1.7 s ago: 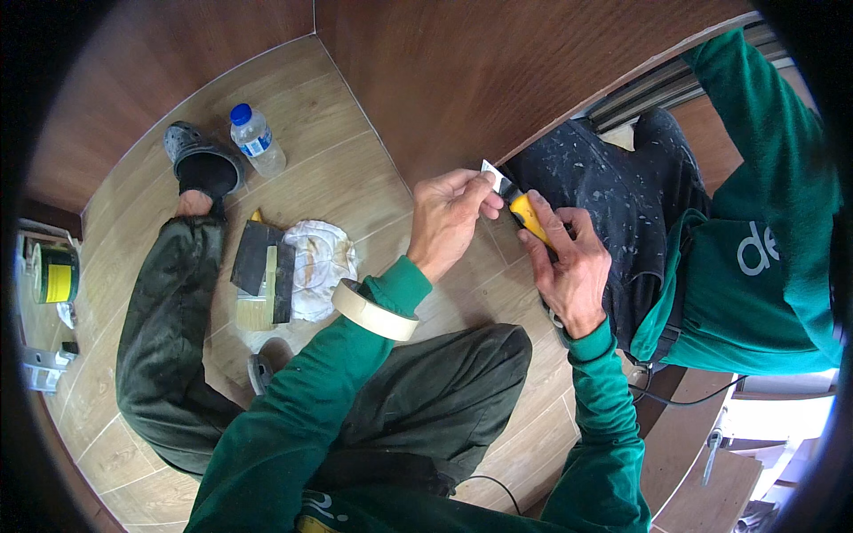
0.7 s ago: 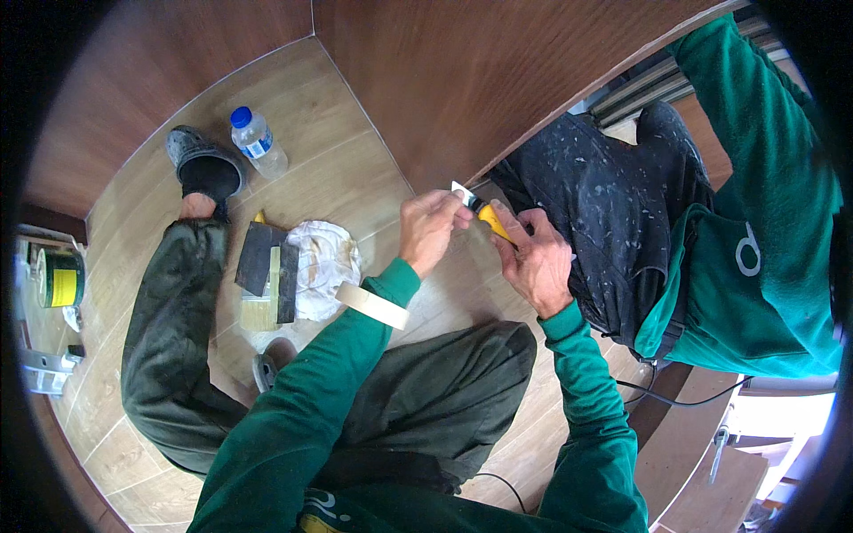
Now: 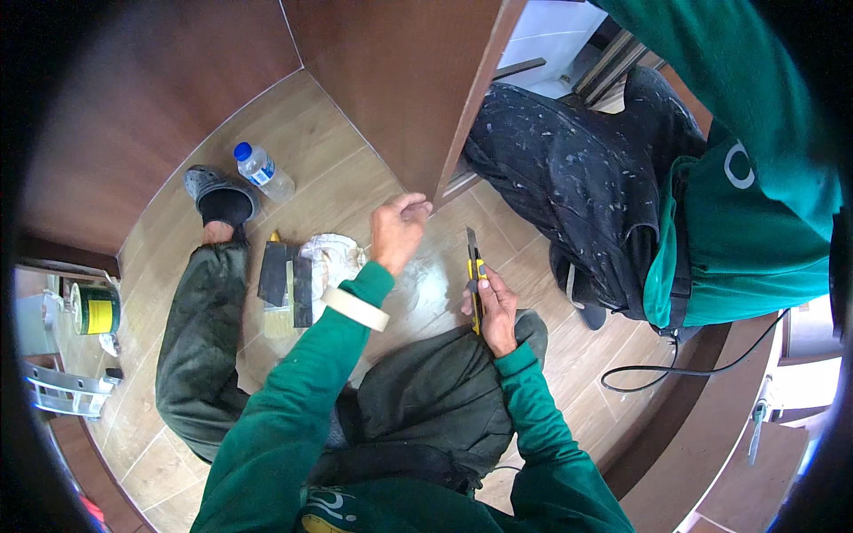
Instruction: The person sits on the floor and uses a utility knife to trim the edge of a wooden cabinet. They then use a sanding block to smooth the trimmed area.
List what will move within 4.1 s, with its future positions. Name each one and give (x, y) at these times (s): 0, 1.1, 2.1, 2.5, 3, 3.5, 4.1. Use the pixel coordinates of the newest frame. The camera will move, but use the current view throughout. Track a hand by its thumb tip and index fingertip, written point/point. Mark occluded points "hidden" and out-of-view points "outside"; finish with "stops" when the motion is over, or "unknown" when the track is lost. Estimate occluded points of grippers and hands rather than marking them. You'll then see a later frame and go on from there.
yellow and black utility knife: (476, 277) (463, 274) (425, 177) (560, 136) (583, 107) (560, 135) (576, 122)
left hand: (425, 208)/(418, 200) (442, 147)/(437, 142) (190, 316)/(189, 310) (194, 317)/(195, 311) (201, 320)/(202, 314) stops
right hand: (482, 278)/(474, 263) (463, 270)/(453, 267) (421, 193)/(449, 113) (525, 150)/(515, 86) (548, 121)/(523, 60) (532, 149)/(507, 92) (539, 136)/(517, 74)

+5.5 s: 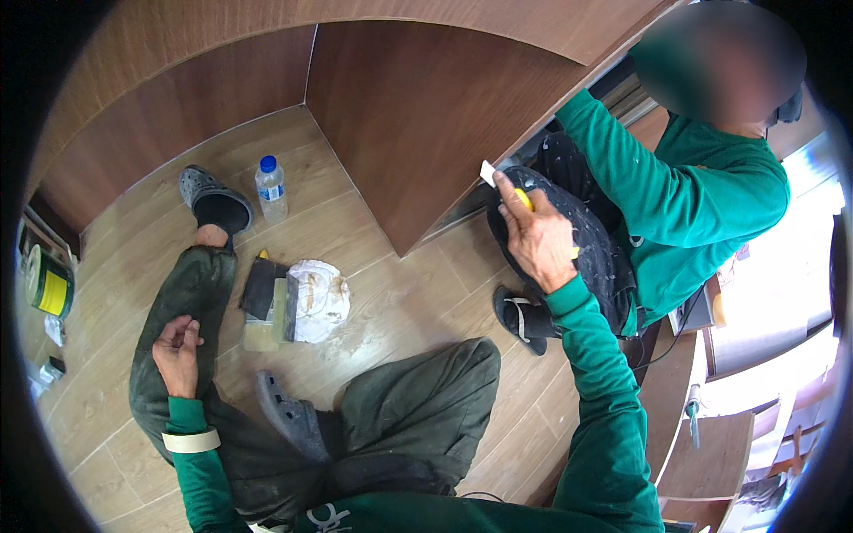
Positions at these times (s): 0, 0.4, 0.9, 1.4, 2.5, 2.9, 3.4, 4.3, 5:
yellow and black utility knife: (524, 203) (530, 194) (519, 206) (540, 190) (486, 238) (459, 316) (449, 333) (446, 332) (586, 223)
left hand: (192, 322)/(189, 318) (192, 322)/(190, 317) (193, 323)/(190, 317) (193, 323)/(191, 319) (196, 323)/(192, 317) (351, 264)/(346, 246) (500, 210)/(469, 159) (549, 76)/(532, 71) (413, 205)/(412, 180)
right hand: (506, 211)/(500, 174) (509, 205)/(505, 166) (502, 215)/(494, 180) (519, 201)/(516, 163) (475, 248)/(465, 217) (462, 300)/(460, 282) (458, 311)/(449, 309) (453, 311)/(444, 304) (573, 231)/(590, 182)

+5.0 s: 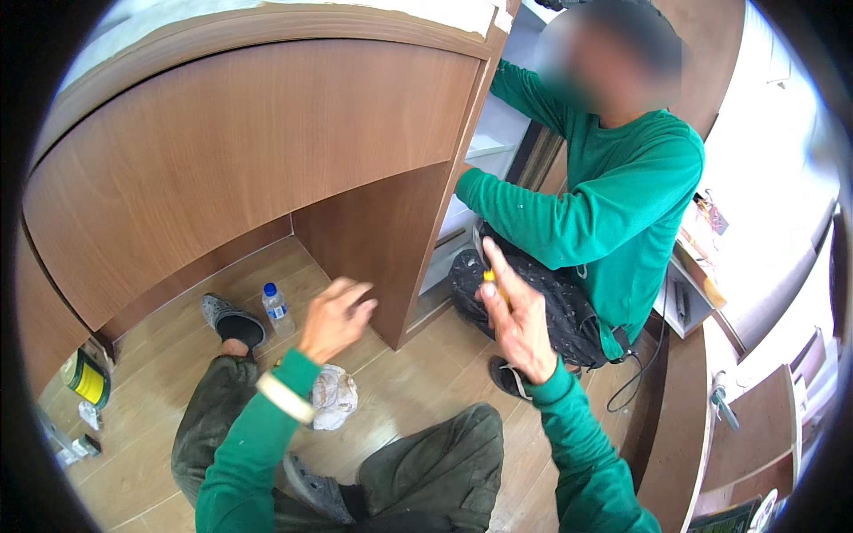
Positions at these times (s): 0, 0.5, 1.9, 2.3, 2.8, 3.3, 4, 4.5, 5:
yellow and black utility knife: (490, 278) (498, 212) (480, 235) (492, 200) (482, 217) (473, 247) (474, 247) (468, 264) (477, 243)
left hand: (367, 304)/(363, 286) (239, 374)/(219, 366) (237, 376)/(216, 365) stops
right hand: (481, 289)/(485, 246) (483, 226)/(470, 187) (473, 246)/(453, 213) (482, 219)/(463, 185) (473, 235)/(453, 202) (466, 263)/(446, 232) (467, 261)/(447, 230) (463, 277)/(441, 249) (470, 261)/(448, 231)

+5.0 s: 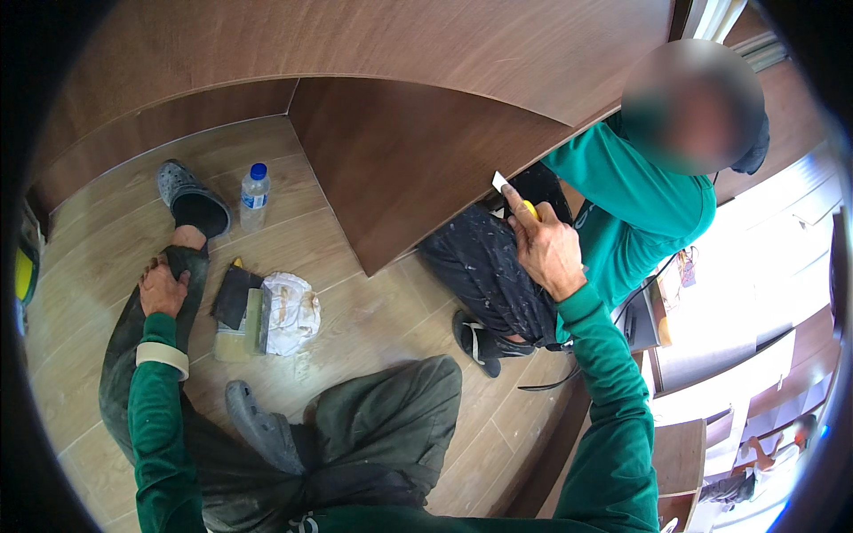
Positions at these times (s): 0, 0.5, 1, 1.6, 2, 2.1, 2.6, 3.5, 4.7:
yellow and black utility knife: (529, 212) (531, 208) (516, 218) (439, 332) (410, 367) (407, 369) (405, 378) (359, 392) (382, 369)
left hand: (181, 275)/(160, 254) (182, 275)/(160, 254) (180, 275)/(158, 255) (211, 270)/(192, 251) (373, 335)/(372, 323) (387, 330)/(386, 322) (308, 296)/(315, 303) (298, 360)/(305, 361) (277, 355)/(282, 346)
right hand: (513, 225)/(506, 187) (514, 222)/(508, 184) (497, 233)/(491, 197) (442, 312)/(425, 294) (423, 337)/(392, 332) (418, 340)/(389, 334) (407, 354)/(381, 347) (362, 401)/(349, 380) (381, 380)/(382, 352)

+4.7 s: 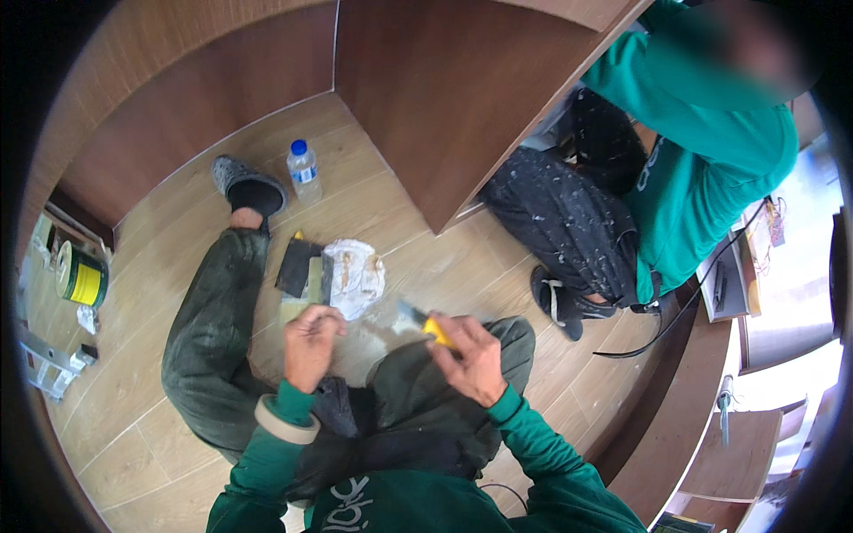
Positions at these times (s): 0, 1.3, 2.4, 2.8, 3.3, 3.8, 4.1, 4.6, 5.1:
yellow and black utility knife: (437, 333) (581, 111) (492, 262) (516, 194) (534, 182) (516, 198) (534, 183) (503, 215) (501, 218)
left hand: (331, 321)/(336, 311) (226, 303)/(199, 285) stops
right hand: (437, 344)/(436, 314) (568, 119)/(572, 61) (492, 243)/(487, 227) (516, 205)/(520, 138) (525, 191)/(529, 155) (512, 204)/(512, 173) (528, 192)/(530, 154) (500, 219)/(501, 188) (497, 222)/(501, 192)

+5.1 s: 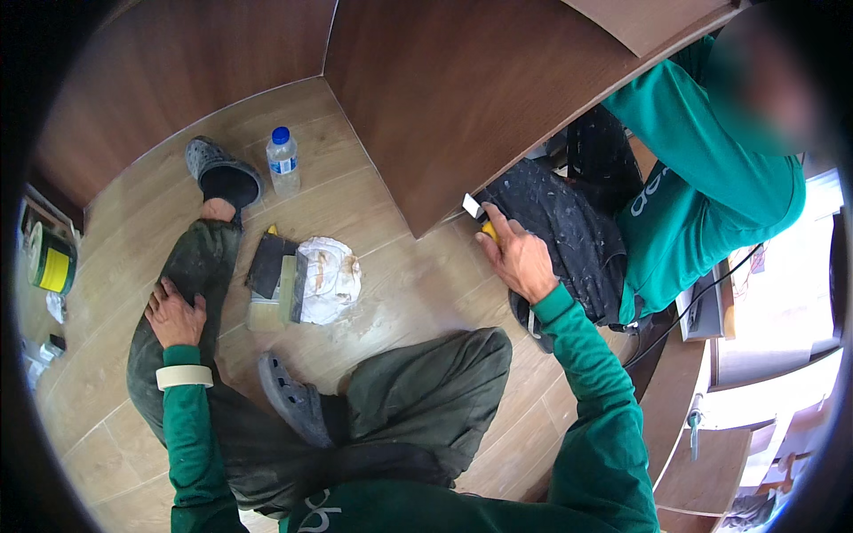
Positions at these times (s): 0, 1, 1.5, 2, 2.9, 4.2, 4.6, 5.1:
yellow and black utility knife: (492, 232) (508, 216) (512, 218) (547, 190) (523, 211) (475, 431) (463, 412) (450, 344)
left hand: (193, 299)/(161, 276) (195, 294)/(163, 274) (195, 294)/(163, 273) (196, 294)/(163, 275) (196, 293)/(164, 274) (428, 433)/(429, 421) outside/(581, 528) outside/(524, 529)
right hand: (487, 235)/(494, 205) (501, 215)/(504, 197) (507, 218)/(506, 195) (537, 197)/(536, 173) (520, 212)/(519, 189) (461, 436)/(475, 406) (457, 416)/(462, 383) (436, 353)/(445, 312)

